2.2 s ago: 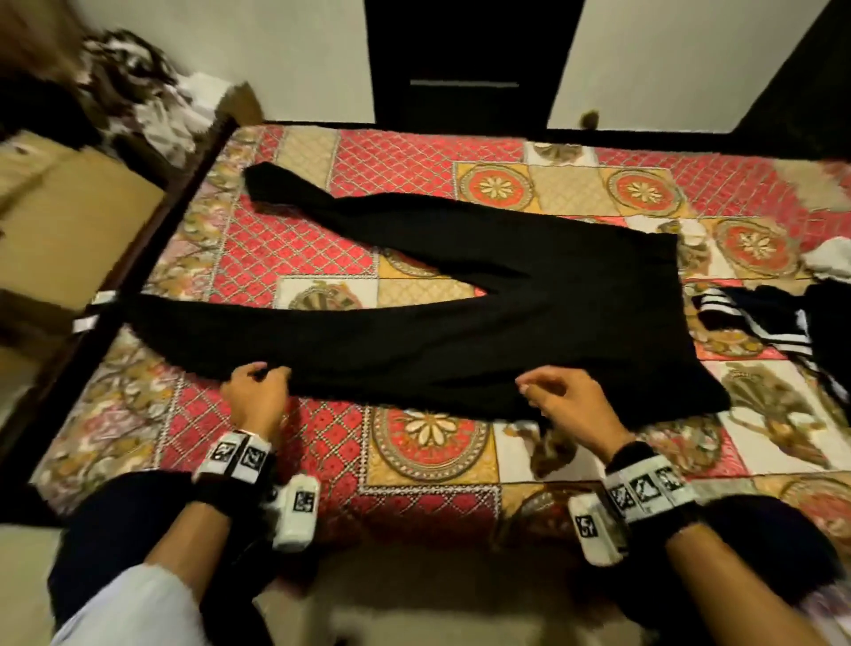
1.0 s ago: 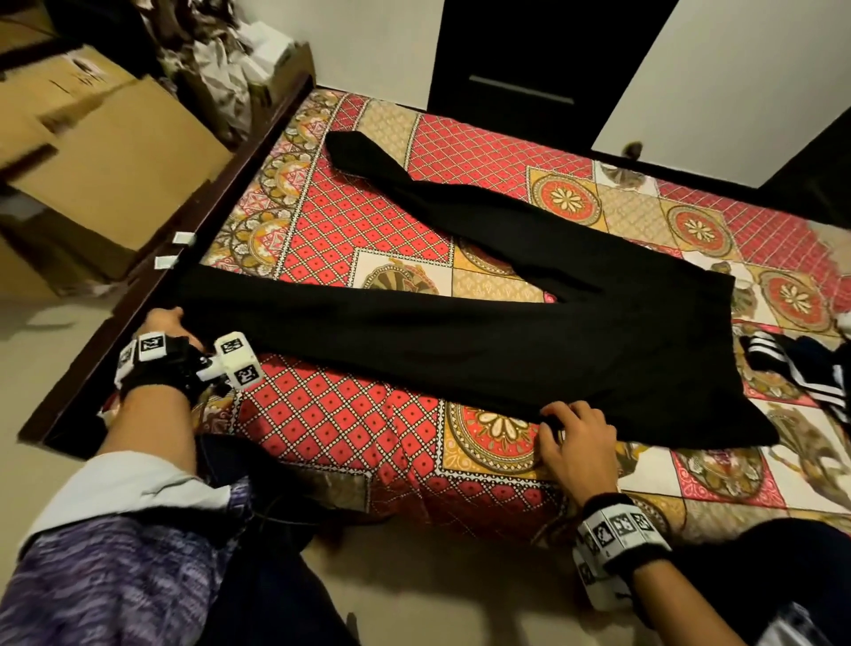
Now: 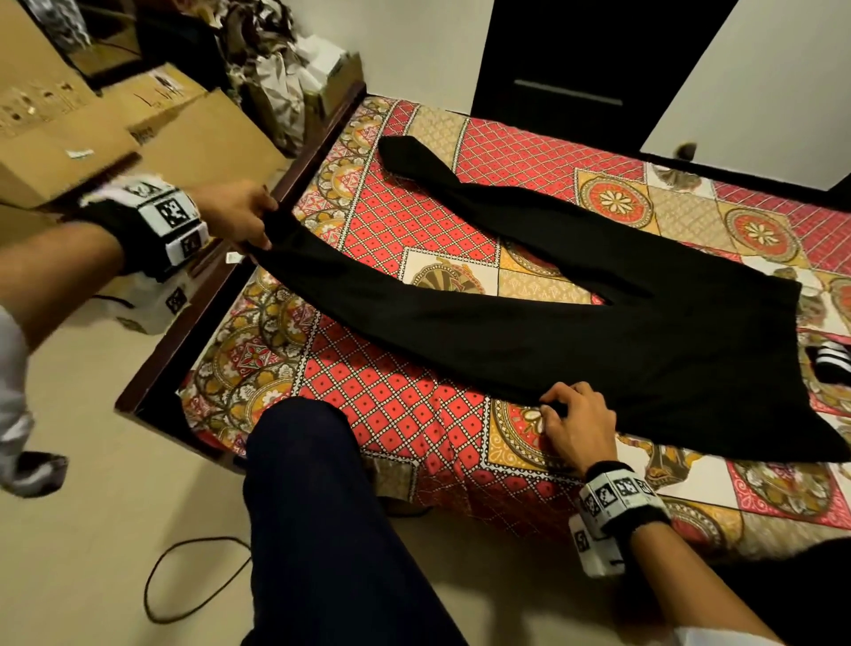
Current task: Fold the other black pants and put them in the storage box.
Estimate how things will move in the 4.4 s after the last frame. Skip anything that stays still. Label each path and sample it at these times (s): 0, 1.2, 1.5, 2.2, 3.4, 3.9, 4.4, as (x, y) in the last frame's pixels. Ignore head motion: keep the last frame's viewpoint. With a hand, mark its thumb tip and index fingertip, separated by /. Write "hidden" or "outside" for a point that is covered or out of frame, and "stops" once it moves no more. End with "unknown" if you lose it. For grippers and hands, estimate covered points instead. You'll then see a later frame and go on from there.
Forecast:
left hand: (267, 239)/(272, 220) (257, 282)/(247, 283) (259, 300)/(253, 267) (489, 337)/(483, 308) (514, 389)/(505, 340) (511, 389)/(498, 339) (519, 356)/(514, 337)
right hand: (544, 408)/(542, 403) (489, 404)/(490, 395) (495, 405)/(495, 400) (747, 401)/(766, 395) (768, 434)/(795, 393) (731, 425)/(764, 385) (659, 363)/(655, 333)

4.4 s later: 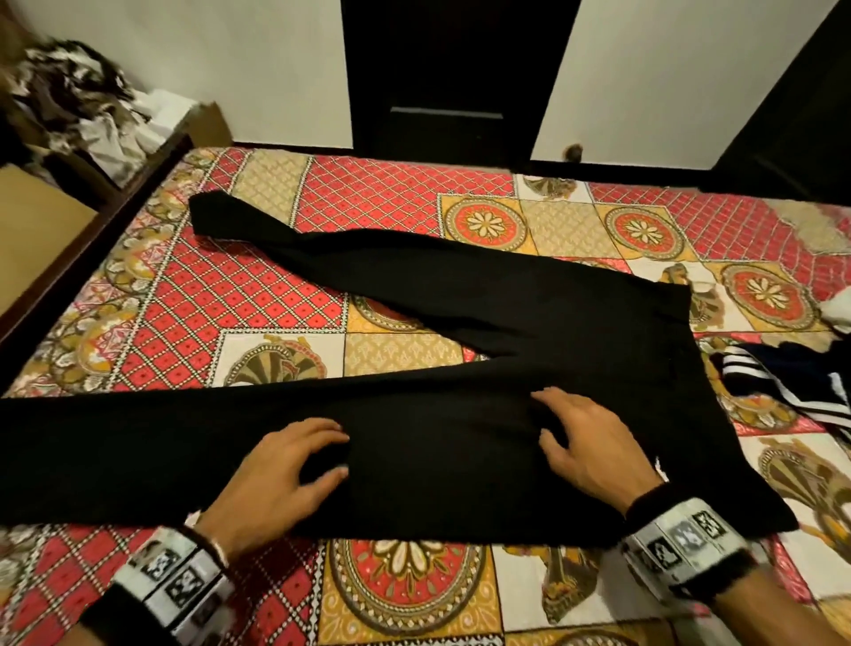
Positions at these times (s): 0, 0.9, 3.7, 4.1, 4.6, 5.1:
black pants: (479, 384) (407, 431) hidden hidden hidden (411, 424)
left hand: (345, 472)/(352, 434) (271, 357)/(278, 340) unknown
right hand: (539, 429)/(532, 386) (316, 226)/(322, 227) unknown

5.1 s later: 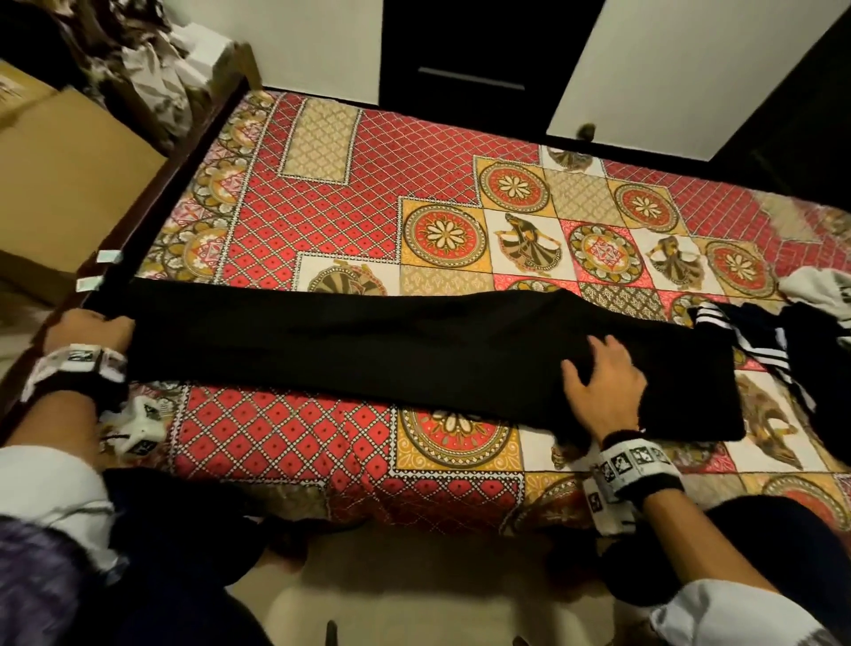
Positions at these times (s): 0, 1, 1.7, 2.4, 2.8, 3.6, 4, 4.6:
black pants: (439, 352) (431, 360) (431, 360) (431, 360) (464, 356) (483, 354) (543, 359) (525, 360)
left hand: (129, 327)/(117, 335) (260, 305)/(249, 269) (409, 350)/(417, 309) (299, 314)/(286, 289) (171, 312)/(123, 302) (229, 227)/(213, 221) (539, 372)/(529, 307) (495, 344)/(512, 330)
right hand: (569, 364)/(594, 343) (561, 380)/(593, 359) (635, 352)/(669, 335) (568, 361)/(589, 326) (360, 372)/(377, 338) (359, 307)/(352, 310) (528, 309)/(506, 318) (561, 349)/(556, 345)

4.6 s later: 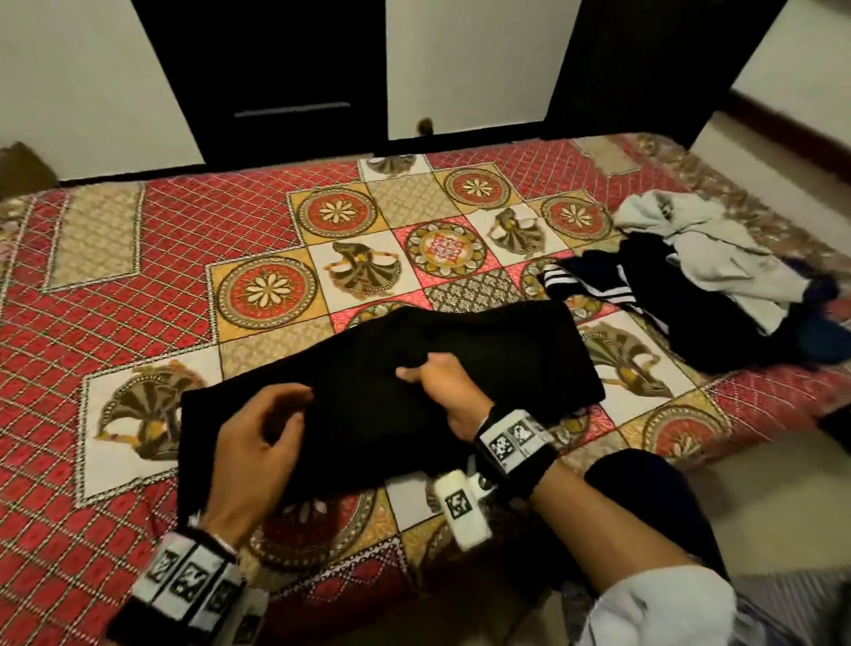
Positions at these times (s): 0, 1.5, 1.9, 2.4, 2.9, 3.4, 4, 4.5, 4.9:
black pants: (392, 393) (423, 391) (424, 391) (400, 388) (384, 403) (372, 402) (754, 548) outside outside
left hand: (302, 416)/(313, 394) (341, 439)/(314, 387) (306, 407)/(269, 388) (240, 396)/(242, 396) (246, 428)/(241, 423) (218, 409)/(218, 390) (325, 393)/(339, 352) outside outside
right hand: (397, 381)/(393, 377) (526, 334)/(564, 312) (536, 335)/(550, 338) (526, 348)/(529, 354) (498, 356)/(501, 370) (510, 347)/(498, 355) outside unknown

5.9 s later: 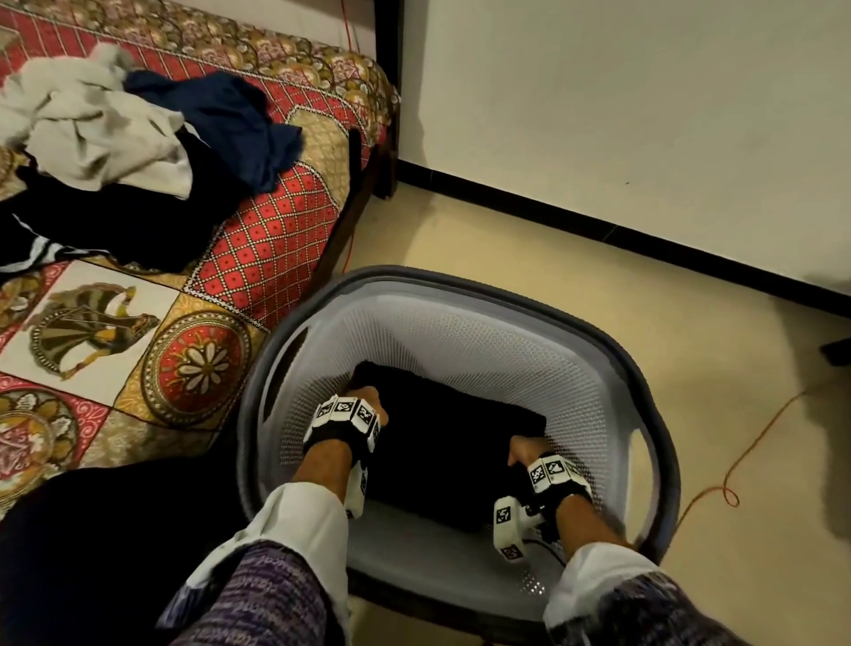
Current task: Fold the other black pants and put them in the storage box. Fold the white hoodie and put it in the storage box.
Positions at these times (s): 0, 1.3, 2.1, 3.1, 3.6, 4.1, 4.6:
white printed hoodie: (96, 127) (95, 127) outside hidden outside outside outside
left hand: (381, 416)/(373, 410) (131, 241)/(120, 214) outside unknown
right hand: (513, 451)/(508, 461) (124, 144)/(141, 133) outside unknown

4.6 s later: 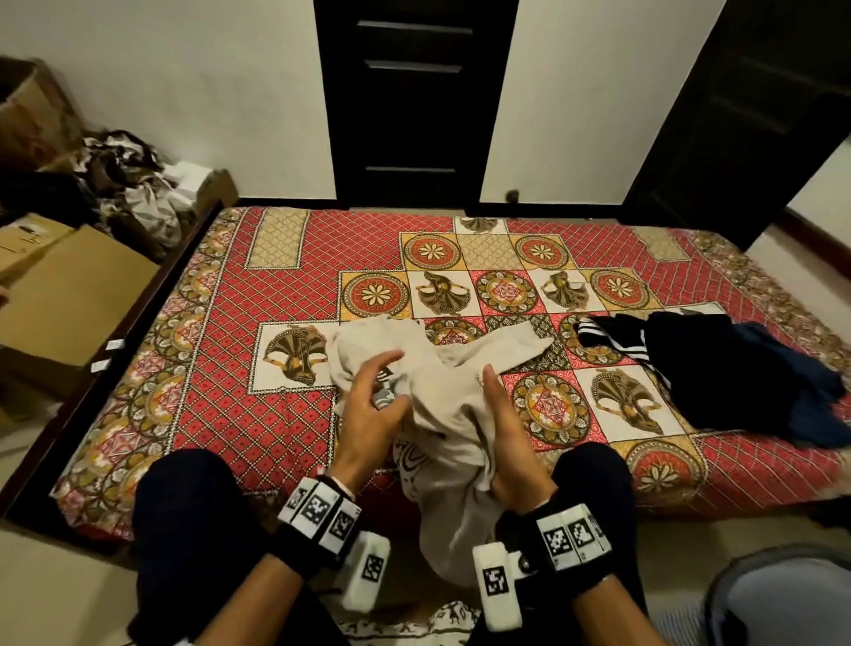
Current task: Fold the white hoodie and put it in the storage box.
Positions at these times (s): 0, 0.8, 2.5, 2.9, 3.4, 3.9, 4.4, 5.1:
white printed hoodie: (439, 406) (477, 386) (396, 283) (372, 314) (355, 45) (349, 93) (378, 326) (379, 329)
left hand: (410, 397)/(402, 354) (434, 322)/(459, 312) (170, 247)/(151, 216) unknown
right hand: (480, 370)/(434, 384) (533, 348)/(521, 324) (643, 107)/(655, 137) (541, 252)/(560, 256) outside (566, 70)/(560, 63) (519, 393)/(513, 382) (522, 373)/(525, 382)

